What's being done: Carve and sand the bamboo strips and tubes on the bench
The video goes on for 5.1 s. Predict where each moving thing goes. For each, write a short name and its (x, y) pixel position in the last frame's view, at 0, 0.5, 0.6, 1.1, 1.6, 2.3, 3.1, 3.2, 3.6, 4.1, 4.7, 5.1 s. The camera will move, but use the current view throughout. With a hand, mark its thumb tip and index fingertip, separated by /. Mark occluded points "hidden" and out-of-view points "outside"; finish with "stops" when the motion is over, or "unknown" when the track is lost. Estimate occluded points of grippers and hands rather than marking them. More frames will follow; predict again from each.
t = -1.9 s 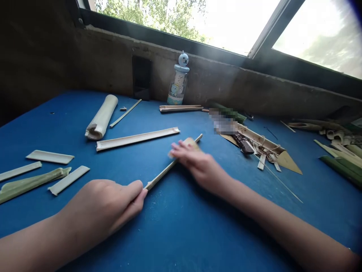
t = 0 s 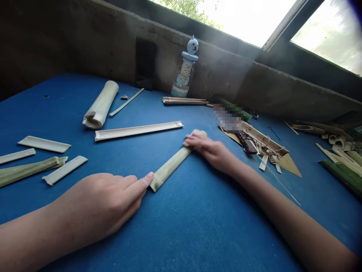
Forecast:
wide pale green bamboo strip: hidden (177, 159) (178, 158) (185, 148) (166, 166) (169, 168) (156, 192) (149, 185) (145, 189) stops
tan sandpaper piece with dark grit side: (196, 137) (171, 165) (169, 164) (178, 158) (167, 209) (189, 157) (204, 142) (201, 147) (193, 151) (192, 147) stops
right hand: (193, 150)/(181, 145) (167, 190)/(146, 181) (171, 181)/(151, 175) (167, 183)/(151, 172) (175, 222)/(152, 233) (187, 147)/(182, 153) (204, 137)/(196, 135) (197, 147)/(187, 142) (187, 157)/(177, 155) (188, 158)/(175, 160) (187, 157)/(175, 159) (187, 157)/(174, 153)

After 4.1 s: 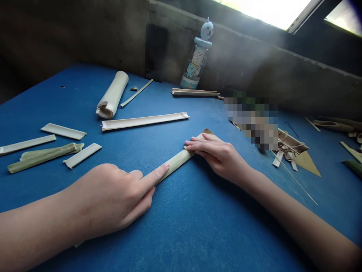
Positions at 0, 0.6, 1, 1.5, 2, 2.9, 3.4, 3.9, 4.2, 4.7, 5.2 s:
tan sandpaper piece with dark grit side: (203, 138) (202, 140) (204, 139) (226, 134) (224, 115) (203, 100) (199, 108) stops
brown split bamboo piece: (195, 93) (195, 93) (195, 93) (195, 93) (195, 93) (194, 95) (202, 101) stops
short thin tan bamboo stick: (222, 98) (222, 98) (222, 98) (222, 98) (222, 98) (222, 98) (237, 93) (246, 91) (237, 89) (234, 94) (230, 88)
left hand: (147, 189)/(169, 168) (147, 190)/(168, 170) (153, 188)/(171, 168) (154, 182)/(168, 164) (153, 182)/(166, 162) (152, 179)/(168, 161) unknown
right hand: (198, 149)/(185, 151) (197, 148)/(185, 149) (197, 148)/(183, 144) (213, 136)/(207, 136) (217, 113)/(215, 111) (196, 98)/(198, 93) (206, 92)/(209, 91) (238, 98)/(241, 94) (229, 98)/(232, 96) (230, 102)/(232, 102) unknown

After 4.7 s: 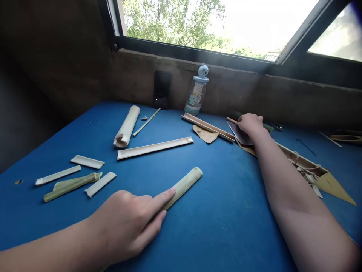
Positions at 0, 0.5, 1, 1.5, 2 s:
wide pale green bamboo strip: (167, 202) (161, 206) stops
brown split bamboo piece: (208, 127) (208, 127) (200, 125) (196, 127) (200, 134)
short thin tan bamboo stick: (234, 122) (224, 121) (211, 120) (202, 126) (212, 117)

